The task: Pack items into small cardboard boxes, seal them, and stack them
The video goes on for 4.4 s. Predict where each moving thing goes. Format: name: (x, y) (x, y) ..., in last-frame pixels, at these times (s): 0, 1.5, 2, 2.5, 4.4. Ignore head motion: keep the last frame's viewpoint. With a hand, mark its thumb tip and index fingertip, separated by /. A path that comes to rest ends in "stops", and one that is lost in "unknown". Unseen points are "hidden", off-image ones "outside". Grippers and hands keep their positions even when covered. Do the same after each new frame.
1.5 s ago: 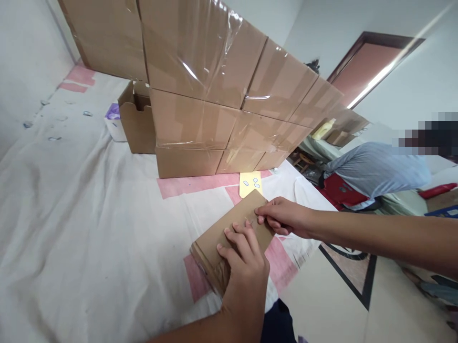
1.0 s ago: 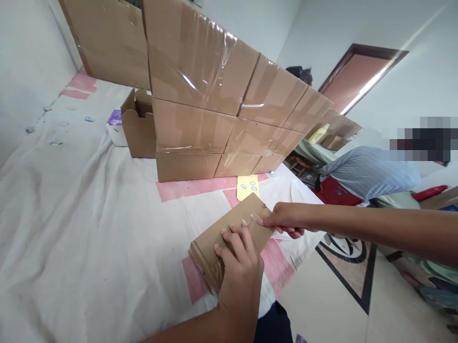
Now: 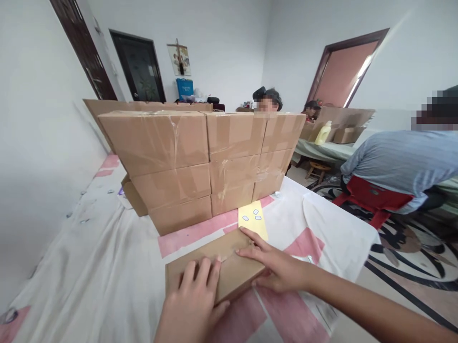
small brown cardboard box: (215, 272) (296, 178) stops
small brown cardboard box: (134, 196) (134, 196) (134, 196) (143, 184) (186, 326)
purple tissue pack: (122, 194) (122, 194) (122, 194) hidden (170, 281)
right hand: (256, 288)/(236, 251) (289, 180)/(302, 165) (148, 251)/(134, 226) (119, 189)/(125, 183) (243, 270)/(238, 266)

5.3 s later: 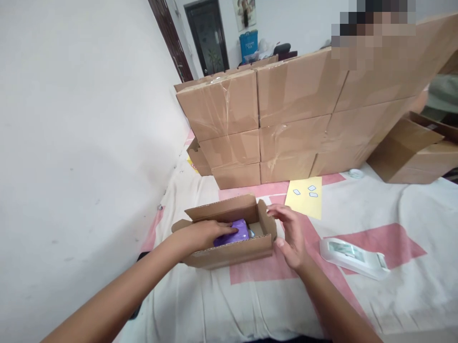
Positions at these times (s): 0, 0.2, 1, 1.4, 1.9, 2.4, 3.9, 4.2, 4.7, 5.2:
small brown cardboard box: (228, 236) (226, 236) (224, 239) (229, 241) (230, 244) (228, 240) (259, 250) stops
right hand: (276, 237)/(274, 212) (266, 241)/(258, 218) (260, 239)/(247, 226) (263, 234)/(262, 204) (258, 239)/(249, 225) (260, 237)/(251, 231) (383, 265)/(375, 265) (358, 256)/(376, 263) (373, 261)/(388, 267) (384, 271)/(389, 271)

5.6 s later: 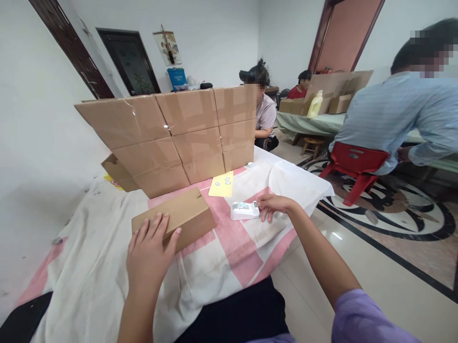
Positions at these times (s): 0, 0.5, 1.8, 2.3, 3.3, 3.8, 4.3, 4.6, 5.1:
piece of clear tape: hidden (256, 202) (182, 207) (186, 204) (182, 204) (184, 207) (183, 206) (183, 205) (180, 195)
right hand: (253, 206)/(258, 207) (253, 208)/(258, 210) (186, 206)/(191, 205) (195, 204)/(181, 184) (186, 201)/(188, 203) (190, 205)/(190, 205) (192, 206)/(194, 193) (188, 204)/(194, 195) (183, 194)/(187, 189)

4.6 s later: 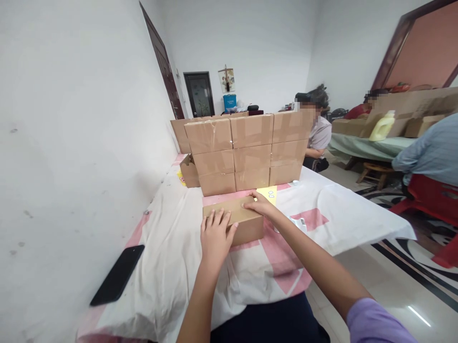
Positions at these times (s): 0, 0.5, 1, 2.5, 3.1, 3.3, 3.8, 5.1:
small brown cardboard box: (233, 220) (228, 217) (222, 208) (219, 204) (219, 204) (220, 203) (220, 205) (221, 211)
small blue-edged white sticker: (270, 192) (270, 192) (270, 192) (270, 193) (273, 189) (274, 186) (244, 179) (247, 194)
piece of clear tape: (242, 205) (237, 198) (228, 201) stops
right hand: (243, 206)/(247, 200) (238, 197)/(240, 194) (277, 194)/(272, 191) (272, 194)/(270, 193) (275, 189)/(274, 190) (275, 185)/(277, 186) (246, 181)/(249, 184) (247, 194)/(248, 197)

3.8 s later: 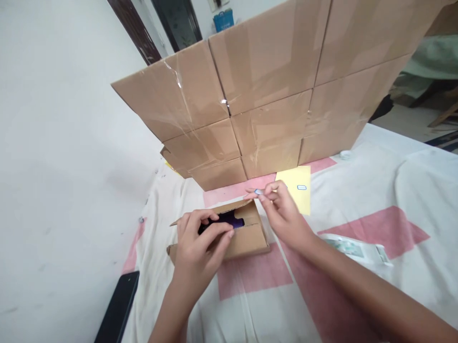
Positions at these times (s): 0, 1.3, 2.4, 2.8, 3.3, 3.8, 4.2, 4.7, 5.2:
small brown cardboard box: (220, 232) (225, 236) (222, 237) (222, 236) (215, 229) (214, 225) (213, 226) stops
small blue-edged white sticker: (258, 192) (266, 209) (268, 225) (267, 223) (259, 213) (258, 215) (258, 217) hidden hidden
left hand: (224, 228)/(231, 228) (239, 224)/(241, 225) (240, 250)/(242, 224) (240, 248)/(241, 223) (234, 234)/(234, 213) (230, 237)/(233, 214) (232, 239)/(232, 216) (228, 238)/(229, 216) (229, 241)/(228, 218)
right hand: (263, 194)/(269, 198) (266, 207)/(268, 211) (266, 222)/(267, 226) (266, 222)/(267, 221) (266, 227)/(257, 225) (261, 228)/(253, 218) (258, 236)/(249, 218) (254, 231)/(248, 212) (265, 229)/(256, 215)

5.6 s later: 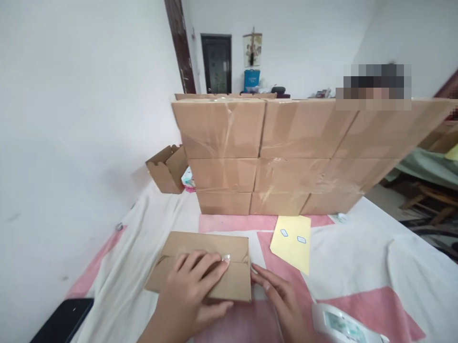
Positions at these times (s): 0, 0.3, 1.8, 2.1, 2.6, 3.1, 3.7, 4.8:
small brown cardboard box: (202, 267) (201, 271) outside outside outside outside outside outside
left hand: (231, 292)/(228, 265) (226, 302)/(222, 267) outside outside outside outside/(239, 330) outside outside
right hand: (263, 280)/(252, 268) (238, 315)/(251, 247) outside/(293, 335) outside outside outside outside outside

